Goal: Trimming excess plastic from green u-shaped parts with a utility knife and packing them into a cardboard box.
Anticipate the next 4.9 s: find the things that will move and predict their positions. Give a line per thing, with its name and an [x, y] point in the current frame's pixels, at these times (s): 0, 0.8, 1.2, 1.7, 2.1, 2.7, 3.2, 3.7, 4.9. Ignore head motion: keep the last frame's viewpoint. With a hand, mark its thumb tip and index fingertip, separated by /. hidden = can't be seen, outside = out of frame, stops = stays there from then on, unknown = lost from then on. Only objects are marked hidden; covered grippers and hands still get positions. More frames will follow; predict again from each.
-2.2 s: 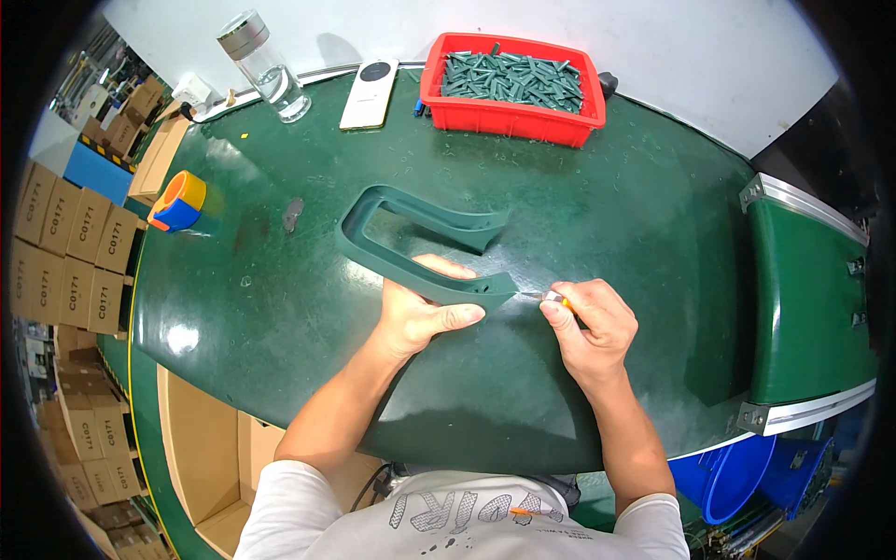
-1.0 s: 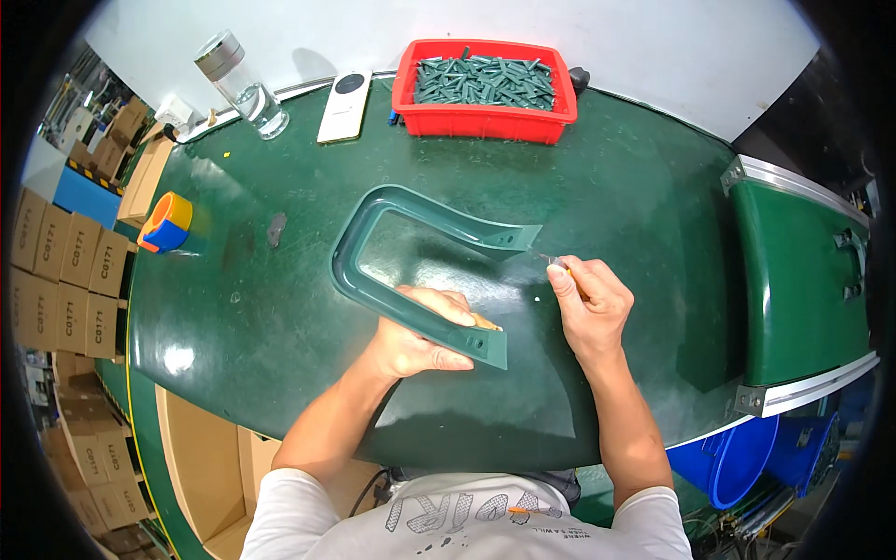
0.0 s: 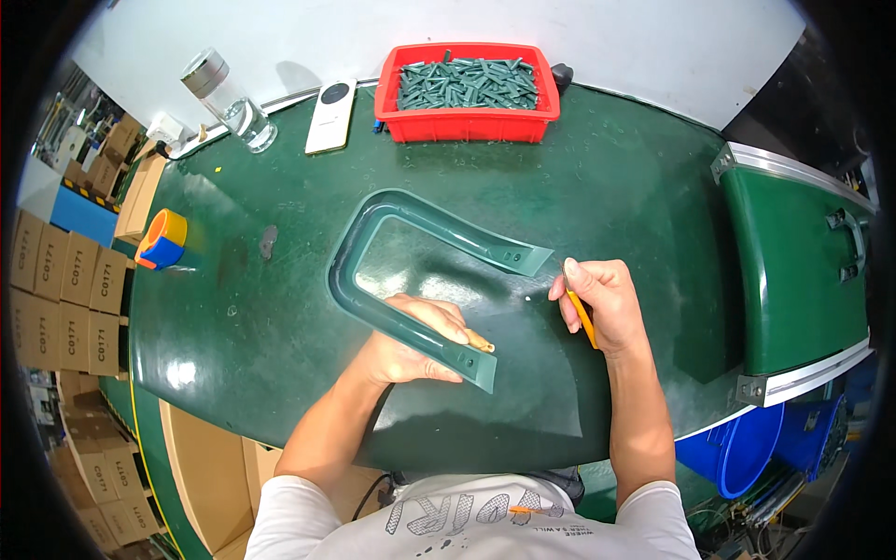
yellow utility knife: [578, 308] [536, 300] [586, 291] [589, 287] [513, 317] [465, 334] [482, 330] [590, 307] [595, 302]
green U-shaped plastic part: [409, 277] [409, 261] [389, 254] [384, 257] [383, 268] [377, 285] [370, 286] [301, 264] [278, 448]
left hand: [460, 386]/[460, 342] [460, 353]/[455, 311] [367, 308]/[394, 271] [363, 305]/[389, 270] [358, 299]/[398, 275] [353, 292]/[407, 293] [378, 295]/[412, 294] [382, 295]/[373, 281] [296, 459]/[303, 466]
right hand: [568, 259]/[555, 299] [538, 280]/[541, 309] [587, 237]/[565, 262] [592, 235]/[571, 257] [512, 327]/[513, 315] [472, 343]/[474, 329] [493, 336]/[495, 322] [591, 250]/[571, 255] [579, 249]/[565, 248]

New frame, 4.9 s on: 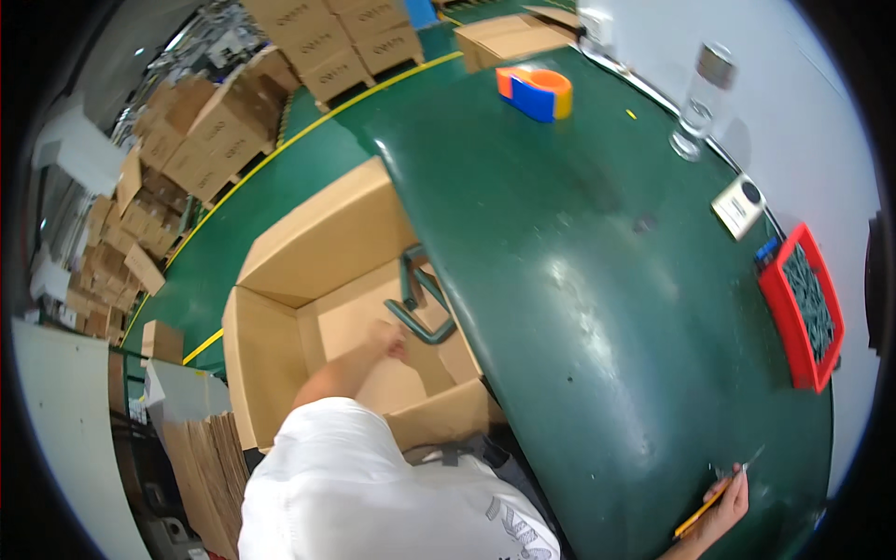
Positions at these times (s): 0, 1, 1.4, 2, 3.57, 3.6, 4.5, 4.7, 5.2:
yellow utility knife: [707, 505] [706, 506] [703, 506] [748, 519] [726, 470] [723, 463] [746, 406] [750, 400] [728, 436]
green U-shaped plastic part: [424, 312] [411, 301] [415, 294] stops
green U-shaped plastic part: hidden hidden hidden hidden [729, 377] [726, 371] [720, 338] [725, 335] [758, 359]
left hand: [406, 325]/[402, 334] [398, 311]/[399, 318] [396, 294]/[402, 297] [354, 212]/[355, 198] [730, 345]/[720, 366] [728, 344]/[718, 365] [718, 337]/[711, 354] [722, 339]/[714, 351] [732, 383]/[721, 374]
right hand: [741, 470]/[735, 459] [740, 475]/[728, 473] [736, 477]/[727, 473] [746, 517]/[759, 509] [728, 441]/[750, 425] [726, 437]/[749, 421] [739, 383]/[745, 377] [743, 376]/[745, 373] [737, 397]/[727, 409]

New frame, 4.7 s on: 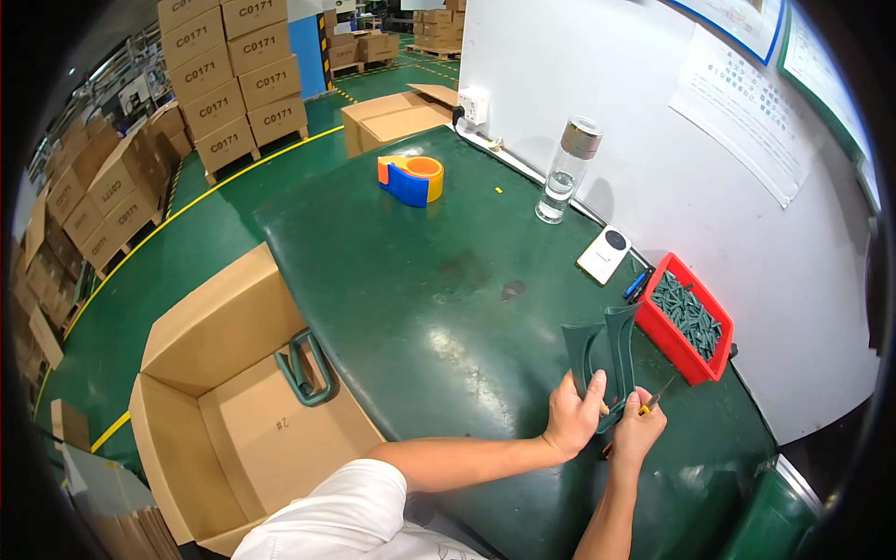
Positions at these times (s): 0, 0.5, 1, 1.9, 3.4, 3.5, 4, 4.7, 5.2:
yellow utility knife: [645, 407] [634, 441] [620, 471] [611, 472] [622, 460] [622, 461] [625, 462] [620, 470] [621, 470]
green U-shaped plastic part: [603, 364] [641, 374] [600, 348] [604, 394] [619, 385] [620, 385] [620, 377] [601, 368] [599, 373]
left hand: [597, 370]/[594, 380] [617, 402]/[604, 398] [598, 366]/[589, 369] [600, 394]/[623, 368] [603, 444]/[603, 429] [602, 445]/[603, 429] [601, 443]/[603, 424] [590, 444]/[602, 415] [587, 450]/[601, 424]
right hand: [630, 392]/[633, 388] [630, 409]/[624, 421] [630, 440]/[617, 445] [603, 448]/[596, 448] [613, 454]/[619, 462] [614, 453]/[619, 460] [619, 453]/[625, 458] [615, 467]/[619, 470] [615, 466]/[620, 469]

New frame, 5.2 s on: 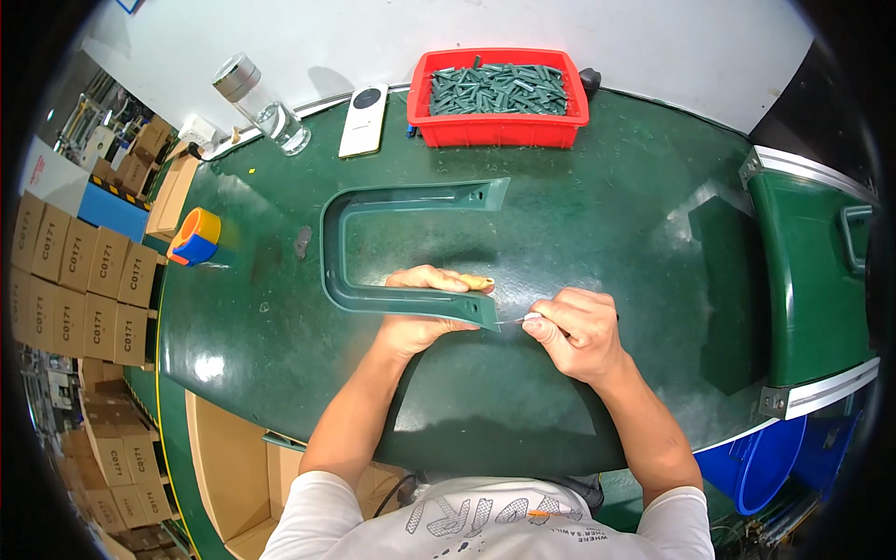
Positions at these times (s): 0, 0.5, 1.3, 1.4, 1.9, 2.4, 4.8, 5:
yellow utility knife: [539, 318] [573, 300] [539, 356] [546, 337] [586, 265] [586, 266] hidden [609, 309]
green U-shaped plastic part: [399, 252] [414, 261] [399, 238] [400, 243] [439, 267] [437, 268] [453, 273] [453, 273]
left hand: [475, 329]/[464, 292] [486, 339]/[478, 301] [474, 319]/[459, 273] [473, 323]/[459, 278] [495, 366]/[495, 317] [496, 367]/[496, 317] [480, 381]/[487, 336] [481, 380]/[488, 337]
right hand: [524, 322]/[540, 316] [547, 294]/[552, 292] [511, 355]/[530, 357] [521, 342]/[532, 342] [577, 268]/[581, 260] [576, 268]/[582, 263] unknown

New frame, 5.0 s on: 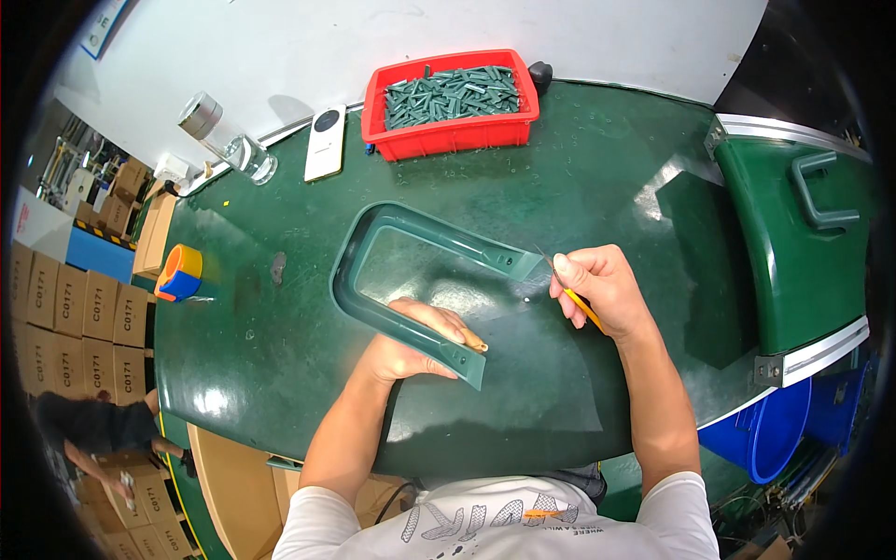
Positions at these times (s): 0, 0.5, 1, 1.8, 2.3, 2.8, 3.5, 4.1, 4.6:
yellow utility knife: [577, 300] [545, 297] [593, 287] [586, 266] hidden hidden hidden [677, 283] [763, 193]
green U-shaped plastic part: [413, 283] [389, 258] [379, 259] [217, 361] [287, 499] [301, 481] [294, 485] stops
left hand: [456, 383]/[458, 341] [438, 334]/[431, 293] [363, 321]/[387, 281] [287, 396]/[267, 379] [302, 491]/[307, 497] [308, 467]/[317, 476] [256, 482]/[249, 479] [385, 310]/[390, 305] [436, 299]/[446, 297]
right hand: [558, 256]/[559, 296] [533, 277]/[541, 308] [591, 226]/[573, 253] [517, 232]/[511, 243] [609, 216]/[599, 228] [585, 216]/[578, 234] [565, 252]/[556, 249] [677, 288]/[672, 267] [761, 196]/[773, 195]

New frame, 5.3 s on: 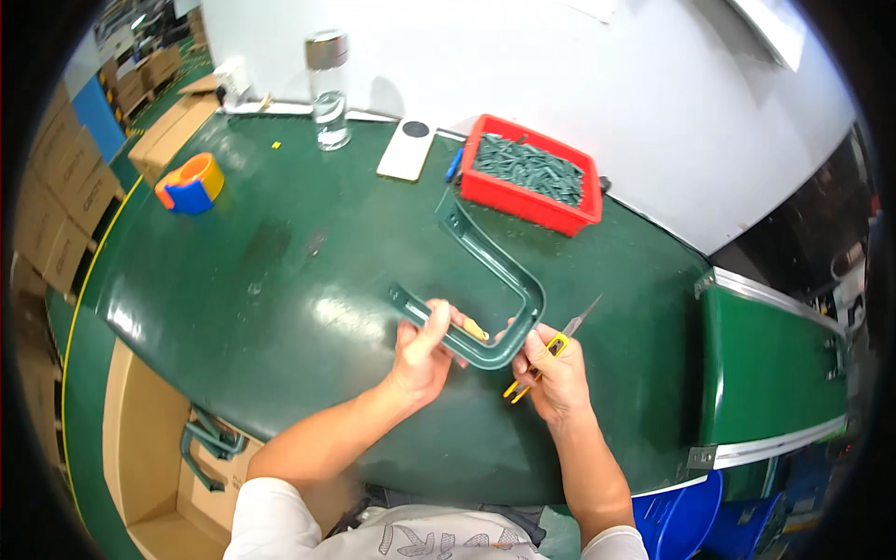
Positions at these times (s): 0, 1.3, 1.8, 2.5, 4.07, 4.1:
yellow utility knife: [552, 350] [510, 319] [482, 398] [526, 331] [525, 350] [526, 350]
green U-shaped plastic part: [483, 291] [443, 288] [457, 299] [454, 316] [476, 278] [474, 277]
left hand: [442, 308]/[456, 323] [459, 331]/[457, 333] [458, 334]/[451, 321] [434, 292]/[441, 322] [471, 345]/[471, 329] [471, 346]/[471, 331]
right hand: [531, 329]/[515, 320] [480, 301]/[477, 310] [473, 336]/[470, 358] [506, 312]/[507, 304] [512, 349]/[525, 344] [513, 349]/[525, 344]

